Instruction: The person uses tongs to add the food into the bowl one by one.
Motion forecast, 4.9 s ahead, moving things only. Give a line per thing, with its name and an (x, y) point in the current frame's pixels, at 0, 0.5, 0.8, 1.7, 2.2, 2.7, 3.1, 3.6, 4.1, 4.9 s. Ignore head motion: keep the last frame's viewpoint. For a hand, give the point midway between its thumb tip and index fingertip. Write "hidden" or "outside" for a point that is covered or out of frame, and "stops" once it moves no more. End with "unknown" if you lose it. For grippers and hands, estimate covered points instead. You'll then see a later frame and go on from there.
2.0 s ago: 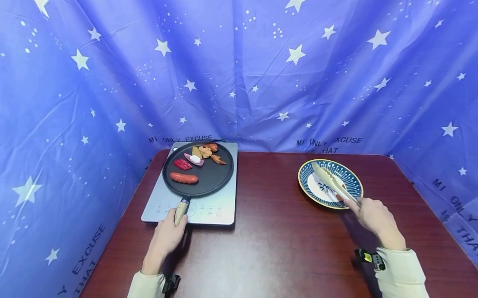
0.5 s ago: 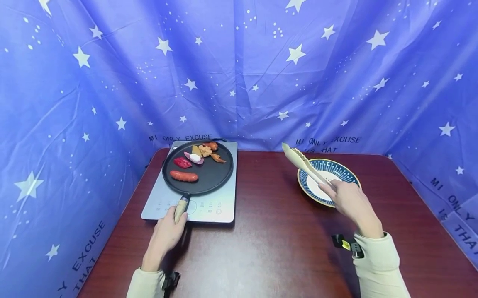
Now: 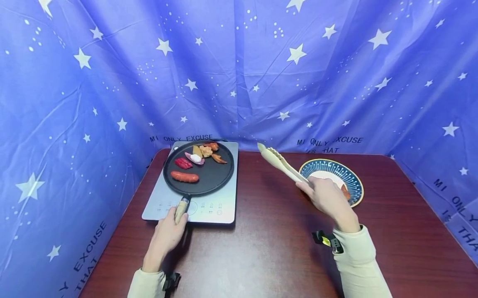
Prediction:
cream kitchen tongs: (291, 171) (270, 173) (261, 174) (239, 177) (232, 182) (227, 184) (223, 182) (218, 182) (214, 180) (211, 177)
right hand: (310, 189) (289, 189) (281, 188) (258, 189) (252, 192) (245, 193) (242, 193) (236, 192) (231, 189) (228, 186)

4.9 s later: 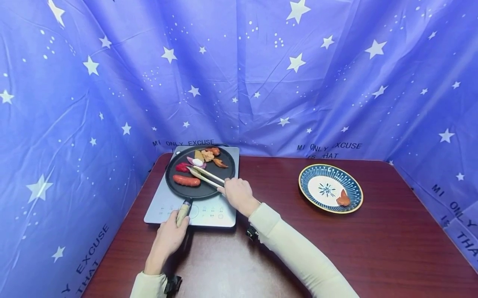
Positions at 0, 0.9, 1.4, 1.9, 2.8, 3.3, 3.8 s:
cream kitchen tongs: (213, 180) (232, 181) (265, 180) (300, 183) (344, 202) (361, 212) (369, 215)
right hand: (229, 189) (250, 191) (283, 192) (316, 197) (364, 215) (378, 229) (386, 232)

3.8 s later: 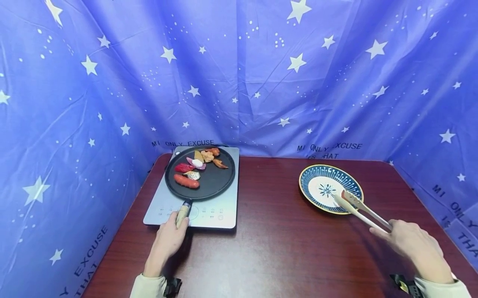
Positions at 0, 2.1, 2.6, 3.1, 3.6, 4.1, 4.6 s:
cream kitchen tongs: (370, 216) hidden (373, 217) (368, 214) (364, 212) (358, 211) (352, 209)
orange-brown chicken wing: (345, 199) hidden (335, 198) (333, 195) (332, 193) (327, 191) (323, 188)

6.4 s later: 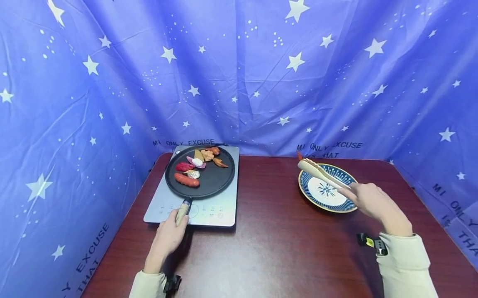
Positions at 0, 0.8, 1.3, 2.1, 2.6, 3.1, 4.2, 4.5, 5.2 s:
cream kitchen tongs: (334, 182) (290, 172) (257, 176) (239, 182) (235, 184) (234, 182) (230, 176) (227, 174) (226, 169)
orange-brown chicken wing: (302, 159) (257, 154) (224, 163) (209, 171) (205, 173) (206, 171) (207, 164) (206, 161) (207, 157)
right hand: (351, 195) (309, 183) (276, 186) (256, 191) (249, 192) (249, 191) (245, 185) (242, 183) (241, 177)

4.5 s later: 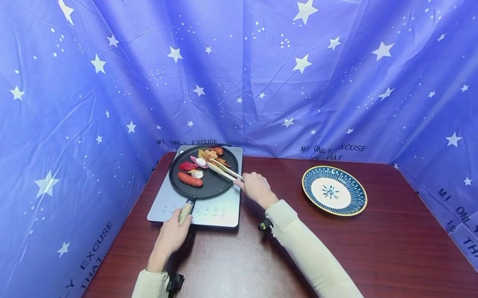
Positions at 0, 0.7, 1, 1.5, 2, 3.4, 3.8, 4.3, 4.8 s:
cream kitchen tongs: (231, 175) (230, 169) (229, 169) (230, 173) (232, 176) (310, 189) (331, 196) (343, 207) (347, 210)
right hand: (246, 184) (244, 178) (243, 177) (245, 182) (247, 184) (327, 207) (347, 217) (357, 226) (362, 229)

